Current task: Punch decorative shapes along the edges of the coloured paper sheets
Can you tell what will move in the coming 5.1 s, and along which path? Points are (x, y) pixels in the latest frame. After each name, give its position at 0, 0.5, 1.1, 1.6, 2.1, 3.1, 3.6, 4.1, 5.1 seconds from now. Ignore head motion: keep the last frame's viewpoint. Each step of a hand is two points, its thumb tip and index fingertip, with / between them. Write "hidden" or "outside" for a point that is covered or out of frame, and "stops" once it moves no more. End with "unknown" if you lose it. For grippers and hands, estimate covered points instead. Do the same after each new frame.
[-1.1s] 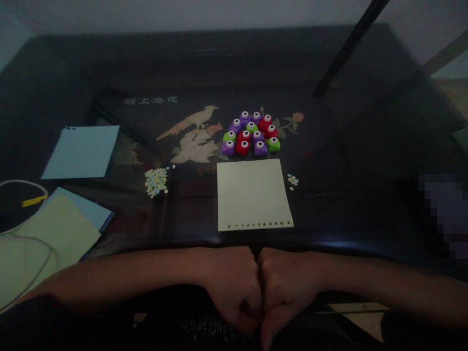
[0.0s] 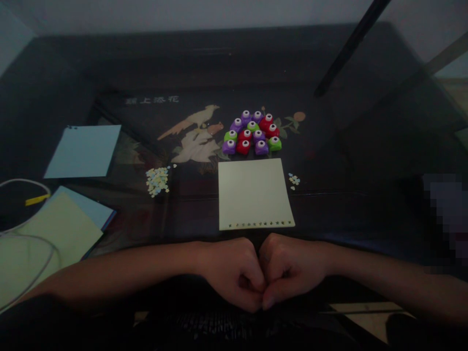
pale green punched paper sheet: (254, 194) (254, 194) (254, 194) (254, 194) (254, 194) (253, 189) (253, 190) (253, 190) (254, 175)
left hand: (261, 307)/(236, 293) (260, 308)/(237, 294) (263, 239)/(241, 252) (223, 171)/(227, 158) (231, 191)/(233, 162) (230, 192)/(232, 178) (224, 171)/(227, 157) (224, 172)/(228, 158) (224, 161)/(220, 159)
right hand: (266, 317)/(290, 296) (266, 315)/(290, 293) (278, 239)/(297, 261) (279, 166)/(276, 156) (271, 188)/(275, 158) (268, 201)/(268, 169) (275, 170)/(275, 155) (276, 169)/(275, 156) (286, 155)/(290, 160)

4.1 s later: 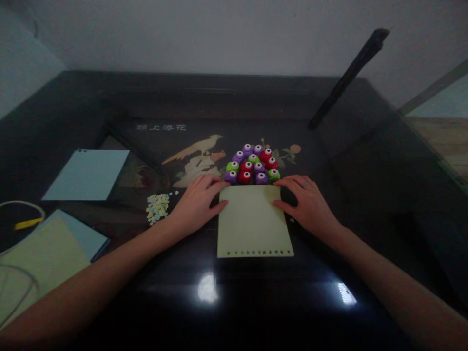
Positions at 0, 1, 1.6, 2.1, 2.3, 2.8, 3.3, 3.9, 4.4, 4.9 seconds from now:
pale green punched paper sheet: (253, 220) (255, 208) (254, 185) (248, 193) (238, 181) (223, 170) (226, 171) (264, 164) (273, 162) (273, 162)
green craft punch: (274, 175) (274, 175) hidden hidden hidden (273, 174) (275, 176) (315, 200) (309, 219) (311, 218)
left hand: (225, 200)/(229, 186) (225, 192)/(222, 188) (236, 206)/(230, 216) (241, 232)/(227, 243) (238, 216)/(224, 230) (236, 205)/(224, 223) (237, 206)/(224, 225) (269, 204)/(254, 225) (281, 203)/(268, 219) unknown
right hand: (275, 199)/(274, 186) (284, 189)/(288, 192) (286, 193)/(279, 188) (282, 195)/(277, 194) (293, 181)/(289, 189) (275, 179)/(275, 171) (276, 180)/(276, 172) (306, 210)/(303, 191) (310, 230)/(300, 209) (309, 224)/(300, 213)

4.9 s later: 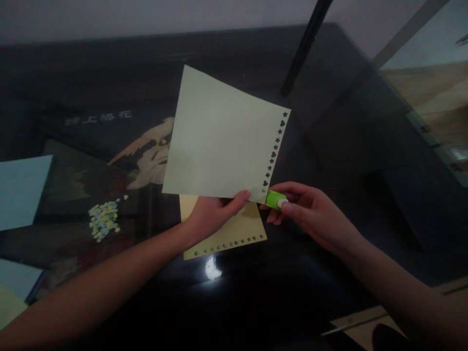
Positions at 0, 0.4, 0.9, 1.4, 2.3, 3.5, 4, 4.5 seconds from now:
pale green punched paper sheet: (223, 141) (222, 141) (224, 140) (225, 150) (228, 172) stops
right hand: (274, 206)/(267, 194) (272, 209)/(267, 194) (271, 211)/(268, 195) (269, 214)/(270, 196) stops

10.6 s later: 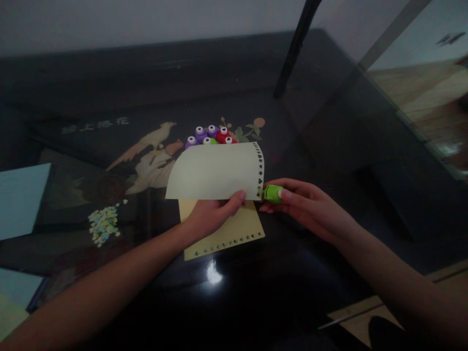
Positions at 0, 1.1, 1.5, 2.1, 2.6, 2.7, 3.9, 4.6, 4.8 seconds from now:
pale green punched paper sheet: (218, 171) (219, 169) (219, 169) (209, 166) (209, 166) (209, 161) (183, 136) (201, 145) (214, 152)
green craft punch: (274, 193) (290, 182) (286, 187) (288, 185) (280, 186) (287, 180) (269, 131) stops
left hand: (243, 193)/(239, 208) (243, 192)/(244, 215) (243, 191)/(242, 217) (237, 182)/(241, 205) (239, 184)/(236, 204) (238, 182)/(238, 202) (205, 165)/(213, 172) (210, 180)/(217, 185) (211, 192)/(225, 187)
right hand: (277, 192)/(265, 189) (294, 165)/(274, 188) (290, 170)/(273, 194) (295, 172)/(281, 184) (282, 181)/(271, 170) (289, 179)/(278, 169) (268, 135)/(267, 128) (271, 120)/(269, 114) (267, 111)/(255, 131)

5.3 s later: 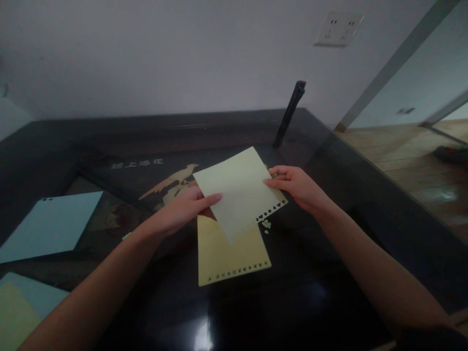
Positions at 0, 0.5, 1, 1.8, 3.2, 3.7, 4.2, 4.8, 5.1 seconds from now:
pale green punched paper sheet: (241, 192) (247, 191) (304, 211) (303, 220) (295, 222) stops
yellow punched paper sheet: (231, 252) (231, 252) (231, 252) (231, 252) (231, 252) (231, 252) (231, 252) (227, 240) (227, 238)
left hand: (224, 198)/(230, 201) (221, 189)/(224, 180) (260, 226)/(270, 223) (269, 234)/(282, 228) (191, 211)/(197, 211) (206, 227)/(202, 211) (207, 227)/(204, 212) (199, 219)/(204, 211) (199, 217)/(201, 216)
right hand: (263, 182)/(266, 180) (274, 185)/(277, 182) (324, 209)/(324, 206) (322, 215)/(324, 207) (274, 212)/(270, 207) (245, 223)/(244, 201) (244, 223)/(244, 201) (247, 218)/(249, 210) (249, 213)/(251, 213)

